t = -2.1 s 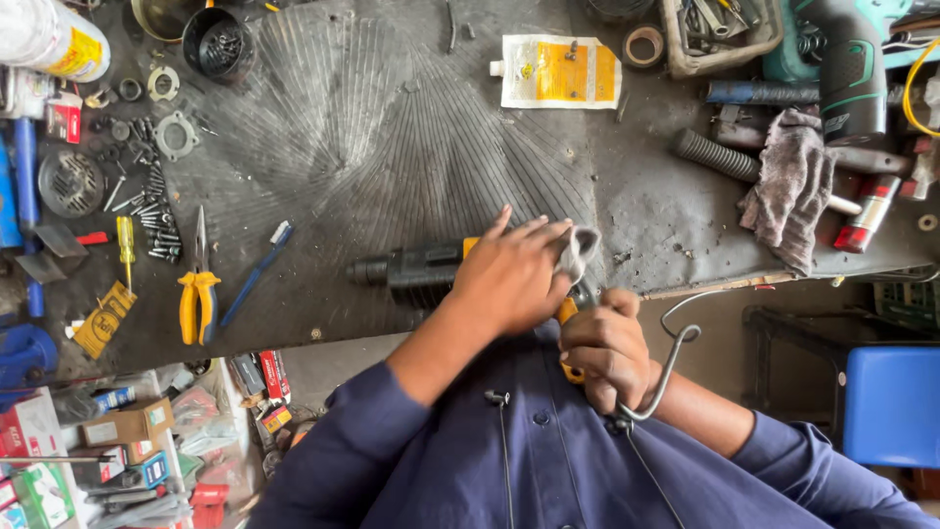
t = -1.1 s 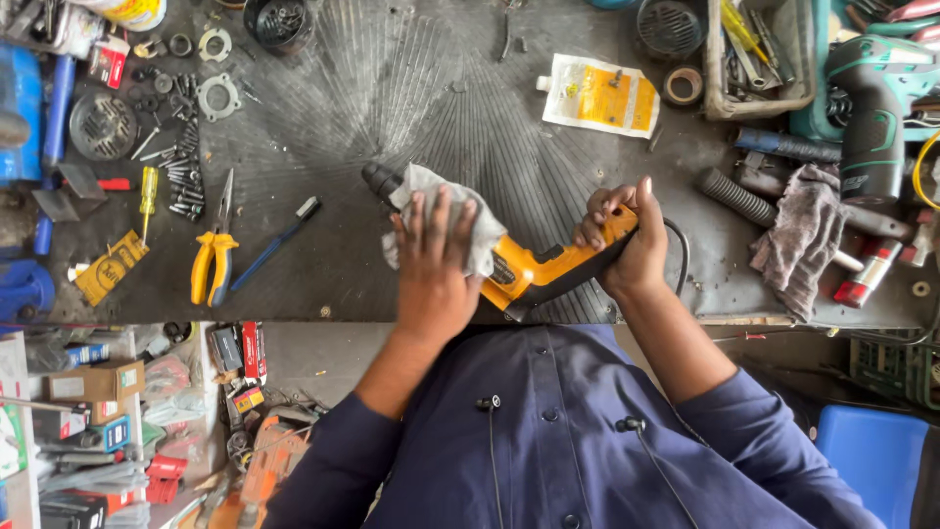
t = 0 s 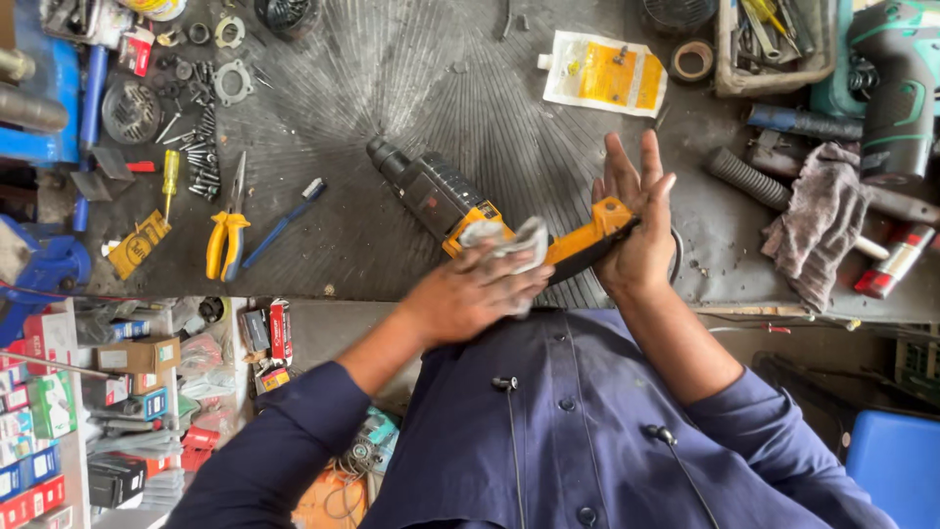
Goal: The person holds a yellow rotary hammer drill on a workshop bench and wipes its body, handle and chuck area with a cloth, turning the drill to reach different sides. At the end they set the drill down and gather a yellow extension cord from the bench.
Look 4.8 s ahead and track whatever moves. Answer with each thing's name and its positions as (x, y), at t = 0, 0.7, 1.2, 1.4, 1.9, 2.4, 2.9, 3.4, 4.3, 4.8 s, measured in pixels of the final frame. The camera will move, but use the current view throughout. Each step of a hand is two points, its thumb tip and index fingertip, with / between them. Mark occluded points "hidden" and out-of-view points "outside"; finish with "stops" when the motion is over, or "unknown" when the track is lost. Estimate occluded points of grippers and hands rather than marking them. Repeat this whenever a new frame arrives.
yellow and black rotary hammer drill: (485, 228) (479, 223) (482, 226) (485, 240) (483, 231) (485, 234) (494, 231) (503, 247) (475, 253) (509, 257)
light grey wiping cloth: (510, 250) (496, 262) (502, 269) (443, 207) (513, 275) (412, 149) (421, 155) (361, 184) (406, 201) (425, 196)
left hand: (505, 299)/(532, 274) (512, 296)/(503, 262) (491, 290)/(506, 273) (449, 236)/(453, 216) (503, 279)/(511, 261) (412, 160)/(402, 139) (418, 157)/(403, 134) (344, 180)/(339, 162) (413, 240)/(411, 214) (428, 236)/(433, 200)
right hand: (678, 178)/(652, 134) (619, 209)/(603, 222) (612, 212)/(598, 225) (610, 215)/(597, 228) (615, 212)/(601, 228) (619, 204)/(600, 223) (631, 192)/(608, 214) (641, 202)/(606, 204) (628, 291)/(642, 312) (565, 320)/(553, 268)

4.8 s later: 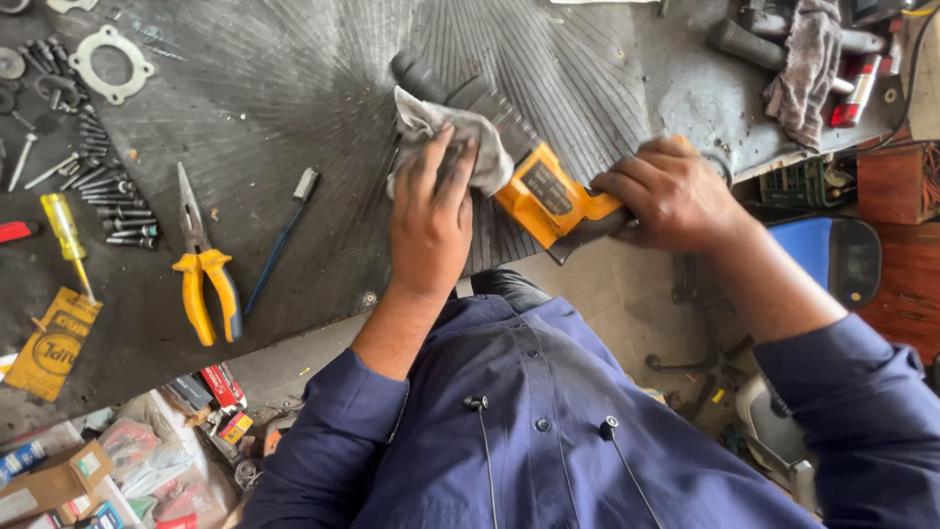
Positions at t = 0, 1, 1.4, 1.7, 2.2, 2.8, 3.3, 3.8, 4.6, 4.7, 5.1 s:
yellow and black rotary hammer drill: (542, 187) (515, 157) (540, 136) (535, 122) (586, 64) (568, 29) (559, 86) (518, 141) (493, 134) (494, 158) (532, 201)
light grey wiping cloth: (452, 144) (544, 220) (530, 108) (556, 136) (443, 112) (615, 89) (367, 96) (598, 201) (498, 200) (509, 211) (540, 181)
left hand: (465, 190)/(470, 145) (537, 233)/(544, 218) (525, 129)/(525, 113) (529, 149)/(550, 116) (376, 124)/(398, 74) (645, 140)/(697, 84) (373, 98)/(357, 59) (617, 302)/(623, 225) (592, 211)/(558, 145) (591, 224)/(564, 161) (552, 82)/outside
right hand: (621, 230)/(601, 181) (575, 251)/(575, 201) (591, 218)/(586, 186) (592, 206)/(588, 180) (643, 147)/(628, 141) (642, 130)/(620, 126) (615, 176)/(601, 167) (581, 238)/(574, 201) (558, 234)/(566, 213) (561, 235)/(567, 214) (568, 255)/(572, 213)

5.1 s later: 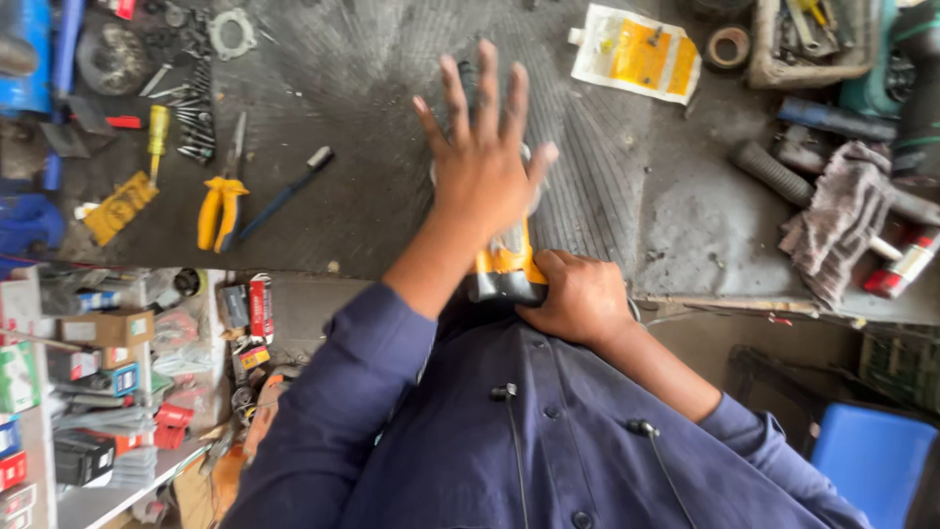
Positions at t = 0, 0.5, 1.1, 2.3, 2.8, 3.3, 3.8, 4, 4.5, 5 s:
yellow and black rotary hammer drill: (505, 247) (505, 228) (511, 233) (602, 181) (599, 190) (582, 207) (564, 187) (572, 189) (573, 179) (568, 187)
light grey wiping cloth: (507, 228) (502, 194) (517, 210) (377, 166) (550, 152) (571, 165) (468, 78) (537, 155) (455, 131) (540, 132)
left hand: (545, 146)/(515, 64) (483, 112)/(419, 73) (499, 142)/(450, 92) (264, 96)/(310, 105) (582, 180)/(576, 135) (588, 213)/(617, 184) (462, 86)/(459, 56) (514, 198)/(538, 183) (444, 165)/(435, 157) (533, 147)/(537, 115)
right hand: (520, 309)/(539, 272) (524, 308)/(541, 271) (526, 303)/(544, 270) (675, 244)/(655, 250) (639, 225)/(587, 234) (639, 217)/(581, 251) (646, 206)/(579, 229) (644, 202)/(573, 227) (652, 195)/(582, 219) (713, 307)/(744, 256)

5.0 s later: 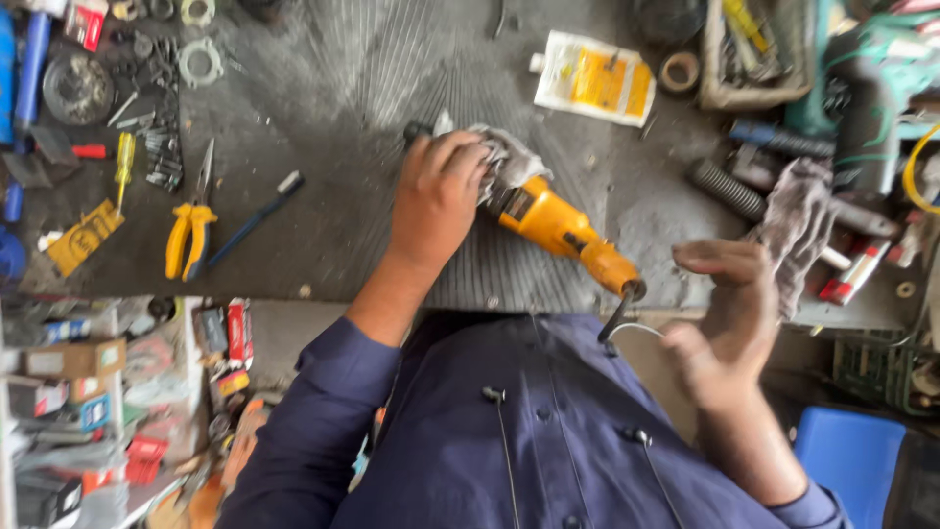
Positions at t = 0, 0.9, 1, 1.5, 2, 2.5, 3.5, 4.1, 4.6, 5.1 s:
yellow and black rotary hammer drill: (529, 207) (506, 168) (544, 208) (547, 161) (559, 183) (568, 196) (506, 193) (512, 256) (543, 255) (559, 266)
light grey wiping cloth: (499, 156) (564, 189) (557, 187) (600, 173) (462, 135) (572, 134) (585, 229) (388, 124) (372, 147) (482, 146)
left hand: (493, 169)/(496, 139) (548, 227)/(573, 212) (523, 211)/(541, 194) (583, 217)/(601, 197) (452, 131)/(453, 107) (588, 119)/(543, 119) (522, 263)/(554, 242) (377, 174)/(386, 155) (361, 171)/(368, 149) (462, 207)/(453, 209)
right hand: (663, 322)/(693, 271) (645, 213)/(655, 174) (652, 196)/(662, 167) (745, 48)/(715, 73) (741, 52)/(705, 85) (752, 74)/(705, 104) (624, 300)/(676, 235) (531, 321)/(533, 332) (545, 312)/(545, 324) (543, 316)/(539, 309)

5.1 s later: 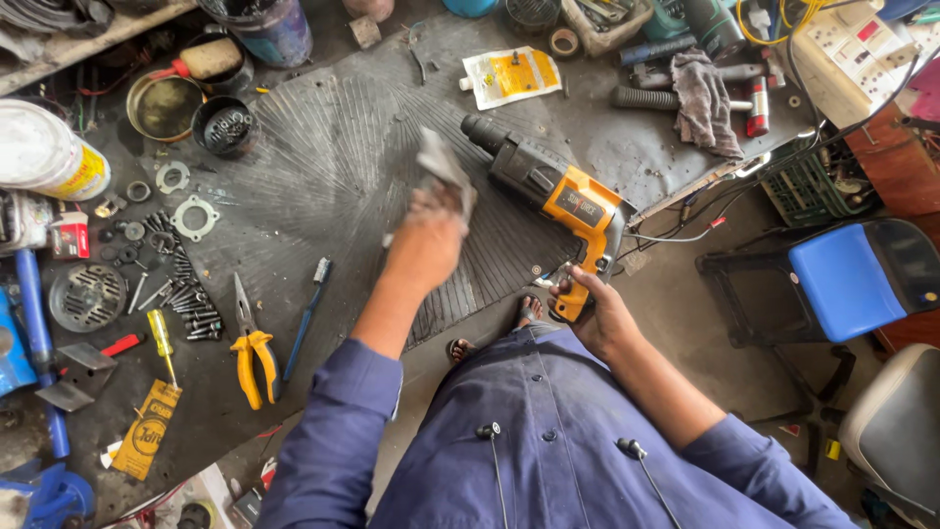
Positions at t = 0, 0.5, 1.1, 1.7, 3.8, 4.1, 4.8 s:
yellow and black rotary hammer drill: (570, 200) (574, 200) (574, 202) (575, 189) (580, 161) stops
light grey wiping cloth: (444, 173) (475, 115) (387, 162) (346, 171) stops
yellow electrical cord: (778, 19) (778, 19) (778, 19) (778, 19) outside (779, 51) (828, 107)
left hand: (460, 220)/(451, 228) (482, 120)/(470, 109) (389, 163)/(378, 132) (535, 206)/(524, 180) (848, 115)/(791, 90) (916, 148)/(870, 134) (895, 146)/(876, 148)
right hand: (572, 261)/(564, 262) (566, 250)/(618, 226) (572, 247)/(624, 222) (590, 238)/(634, 196) (849, 131)/(825, 131) (789, 165)/(773, 157) (937, 101)/(913, 94)

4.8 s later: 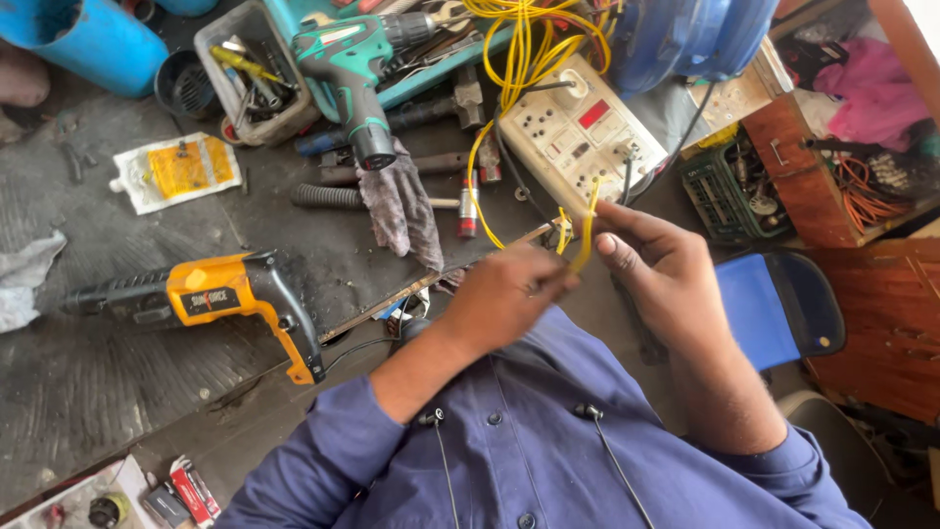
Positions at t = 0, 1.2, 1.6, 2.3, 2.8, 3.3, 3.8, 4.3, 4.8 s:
yellow electrical cord: (492, 232) (561, 256) (564, 258) (560, 248) (559, 249) (558, 238) (558, 237) (553, 240) (537, 244)
left hand: (569, 283)/(565, 276) (461, 273)/(466, 256) (430, 300)/(434, 284) (421, 303)/(423, 285) (316, 302)/(251, 303) (325, 318)/(273, 325) (325, 321)/(272, 324) (324, 325)/(273, 325) (347, 307)/(301, 288)
right hand: (599, 240)/(594, 218) (607, 170)/(609, 160) (630, 187)/(622, 182) (612, 171)/(613, 174) (598, 172)/(612, 168) (613, 161)/(620, 155) (613, 162)/(621, 153) (613, 166)/(624, 161) (635, 165)/(640, 160)

